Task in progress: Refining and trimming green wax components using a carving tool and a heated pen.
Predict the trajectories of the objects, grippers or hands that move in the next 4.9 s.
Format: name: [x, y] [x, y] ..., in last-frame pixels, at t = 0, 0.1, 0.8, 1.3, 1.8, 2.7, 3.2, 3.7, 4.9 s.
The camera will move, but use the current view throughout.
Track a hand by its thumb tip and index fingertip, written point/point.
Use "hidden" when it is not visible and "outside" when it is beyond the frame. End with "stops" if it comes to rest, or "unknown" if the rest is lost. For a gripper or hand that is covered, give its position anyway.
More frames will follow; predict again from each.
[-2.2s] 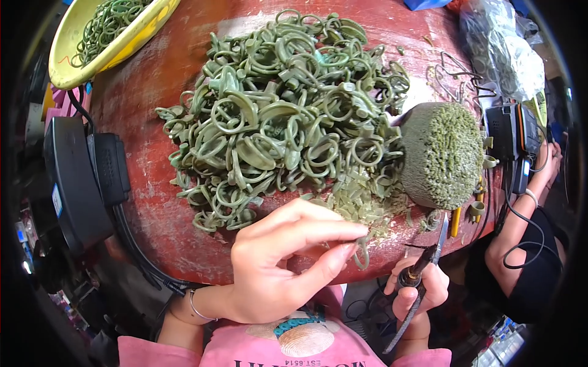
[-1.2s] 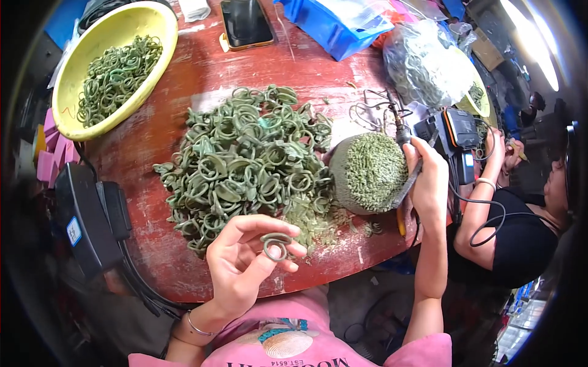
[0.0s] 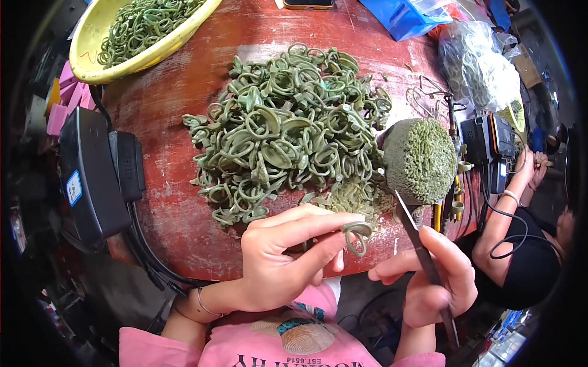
flat dark carving knife: [429, 266] [434, 286] [448, 242] [448, 267] [429, 268] [397, 293] [423, 287] [437, 273] [407, 289]
small bunch of green wax rings: [308, 245] [307, 245] [305, 247] [304, 248] [298, 249] [298, 260] [296, 249] [299, 251] [300, 255]
left hand: [340, 239]/[356, 215] [339, 240]/[357, 215] [342, 239]/[365, 215] [342, 242]/[355, 209] [337, 244]/[340, 228] [334, 250]/[336, 233] [337, 243]/[333, 228] [340, 246]/[332, 231] [342, 254]/[338, 236]
right hand: [430, 301]/[427, 226] [418, 283]/[418, 238] [421, 237]/[409, 232] [436, 262]/[428, 242] [409, 261]/[398, 238] [366, 279]/[379, 261] [394, 290]/[404, 258] [390, 254]/[401, 240] [377, 295]/[385, 270]

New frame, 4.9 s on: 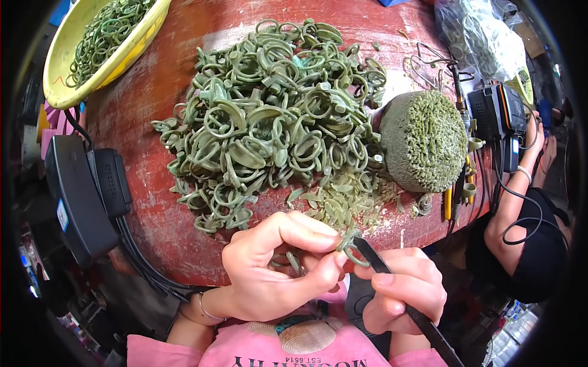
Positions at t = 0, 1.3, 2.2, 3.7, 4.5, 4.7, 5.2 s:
green wax ring: [354, 250] [371, 252] [364, 246] [343, 236] [342, 233] [343, 234] [352, 236]
flat dark carving knife: [407, 305] [471, 250] [415, 259] [440, 252] [443, 250] [443, 251] [414, 277]
corded heated wax pen: [464, 114] [464, 114] [464, 114] [442, 214] [441, 212] [442, 213] [396, 259]
small bunch of green wax rings: [288, 262] hidden [297, 260] [294, 247] [296, 243] stops
left hand: [337, 258]/[329, 239] [338, 276]/[357, 255] [343, 249]/[352, 228] [329, 240]/[341, 218] [331, 236]/[340, 218] [331, 236]/[340, 218] [337, 237]/[347, 216]
right hand: [372, 312]/[383, 280] [466, 250]/[430, 237] [371, 277]/[391, 246] [415, 223]/[440, 225] [419, 224]/[435, 227] [421, 223]/[436, 227] [377, 279]/[399, 252]

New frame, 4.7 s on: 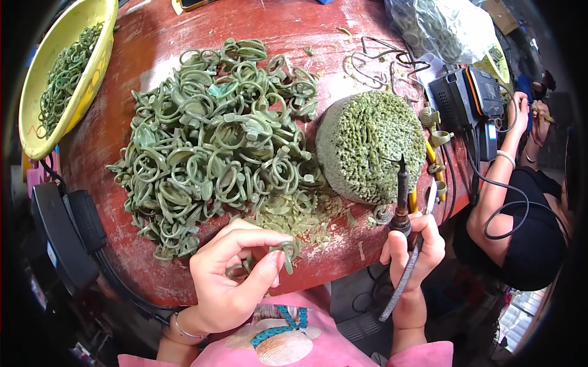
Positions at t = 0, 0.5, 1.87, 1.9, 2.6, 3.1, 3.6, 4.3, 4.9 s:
green wax ring: [288, 254] [296, 256] [289, 259] [289, 259] [289, 260] [289, 261] [284, 258] [262, 264] [237, 270]
flat dark carving knife: [413, 258] [379, 288] [380, 286] [380, 286] [381, 284] [382, 285] [383, 283] [437, 154] [347, 242]
corded heated wax pen: [401, 222] [348, 277] [345, 275] [345, 275] [345, 275] [347, 275] [348, 275] [424, 99] [403, 115]
left hand: [276, 257]/[283, 239] [282, 258]/[288, 238] [278, 258]/[291, 237] [278, 258]/[292, 237] [277, 258]/[292, 237] [275, 260]/[290, 237] [273, 257]/[286, 235] [268, 261]/[275, 254] [218, 255]/[229, 242]
right hand: [384, 231]/[403, 232] [339, 292]/[362, 263] [333, 290]/[358, 262] [333, 291]/[358, 262] [333, 291]/[356, 262] [333, 292]/[357, 262] [334, 293]/[357, 263] [428, 110]/[433, 112] [317, 210]/[316, 194]

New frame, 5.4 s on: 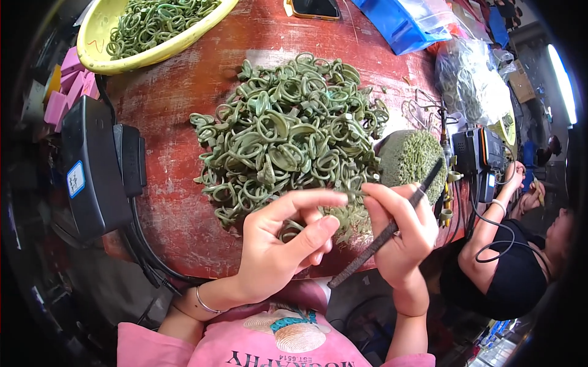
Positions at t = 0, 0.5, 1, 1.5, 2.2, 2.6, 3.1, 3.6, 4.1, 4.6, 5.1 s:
green wax ring: [354, 195] [367, 233] [363, 228] [348, 227] [350, 227] [355, 234] [360, 241] [357, 240] [372, 240] [367, 246] [363, 250]
flat dark carving knife: [390, 228] [408, 271] [398, 261] [402, 283] [423, 272] [428, 275] [439, 266] [433, 249] [405, 255] [426, 278] [425, 263]
small bunch of green wax rings: [290, 229] [299, 237] [304, 231] [299, 227] [299, 229] [305, 231] [307, 235] [305, 234] [316, 248] [315, 251] [314, 254]
left hand: [332, 223]/[339, 205] [347, 233]/[351, 221] [350, 236]/[351, 216] [339, 222]/[332, 233] [338, 220]/[338, 233] [342, 225]/[343, 236] [348, 230]/[348, 243] [345, 226]/[348, 242] [364, 254]/[366, 217] [361, 251]/[371, 226] [355, 254]/[368, 231]
right hand: [366, 204]/[372, 187] [369, 250]/[385, 230] [359, 246]/[374, 228] [402, 303]/[404, 245] [386, 272]/[403, 245] [391, 269]/[390, 245] [418, 268]/[398, 242] [421, 242]/[400, 224] [367, 244]/[383, 233] [410, 261]/[422, 227] [426, 274]/[395, 245]

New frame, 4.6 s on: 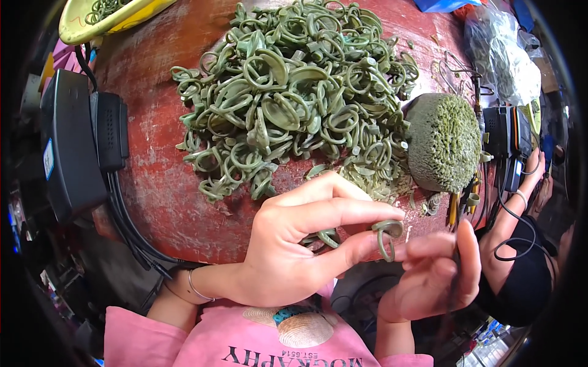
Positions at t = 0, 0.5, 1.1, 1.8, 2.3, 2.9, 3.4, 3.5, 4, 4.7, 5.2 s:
green wax ring: [387, 238] [381, 241] [369, 235] [378, 224] [377, 225] [377, 228] [382, 233] [384, 235] [388, 242] [390, 258] [373, 248]
flat dark carving knife: [453, 286] [456, 268] [434, 288] [419, 298] [422, 304] [431, 304] [444, 294] [445, 292] [458, 274] [473, 248] [457, 222]
small bunch of green wax rings: [321, 239] [319, 242] [321, 249] [325, 246] [324, 246] [323, 247] [327, 257] [330, 259] hidden hidden hidden
left hand: [378, 243]/[395, 212] [371, 245]/[390, 217] [354, 244]/[385, 213] [362, 230]/[370, 216] [362, 230]/[367, 219] [361, 233]/[363, 224] [359, 243]/[372, 226] [360, 244]/[375, 230] [345, 251]/[380, 239] [357, 268]/[381, 257] [362, 245]/[372, 247]
right hand: [438, 262]/[456, 218] [456, 283]/[422, 240] [384, 288]/[398, 255] [386, 260]/[401, 243] [388, 270]/[401, 252] [412, 279]/[415, 248] [426, 292]/[416, 265] [422, 290]/[411, 264] [446, 274]/[415, 250] [454, 246]/[429, 239] [427, 220]/[404, 219]

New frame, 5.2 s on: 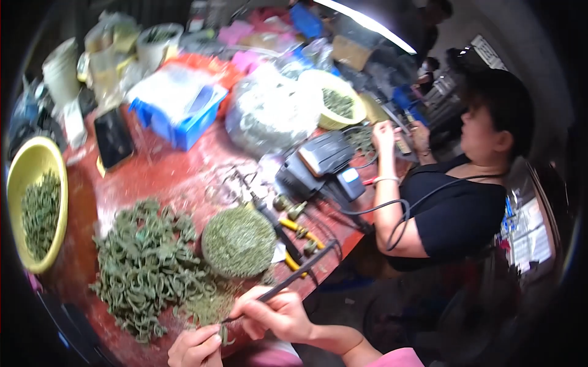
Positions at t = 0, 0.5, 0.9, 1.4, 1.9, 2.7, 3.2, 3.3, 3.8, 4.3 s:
green wax ring: [223, 335] [223, 327] [223, 320] [221, 325] [228, 330] [224, 324] [228, 331] stops
flat dark carving knife: [280, 285] [225, 290] [296, 320] [269, 324] [257, 310] [271, 320] [265, 306] [268, 306] [274, 323] [267, 330]
left hand: [218, 336]/[217, 335] [210, 324]/[211, 319] [220, 328]/[214, 316] [218, 329]/[207, 309] [222, 331]/[218, 315] [217, 325]/[212, 313] [224, 328]/[221, 315] [225, 329]/[220, 316] [221, 329]/[218, 316] [220, 331]/[214, 318]
right hand: [246, 303]/[233, 310] [203, 314]/[198, 307] [260, 319]/[247, 317] [245, 327]/[235, 321] [244, 313]/[237, 315] [245, 320]/[240, 313] [251, 311]/[242, 313] [247, 313]/[241, 314] [265, 327]/[250, 322] [257, 332]/[244, 321]

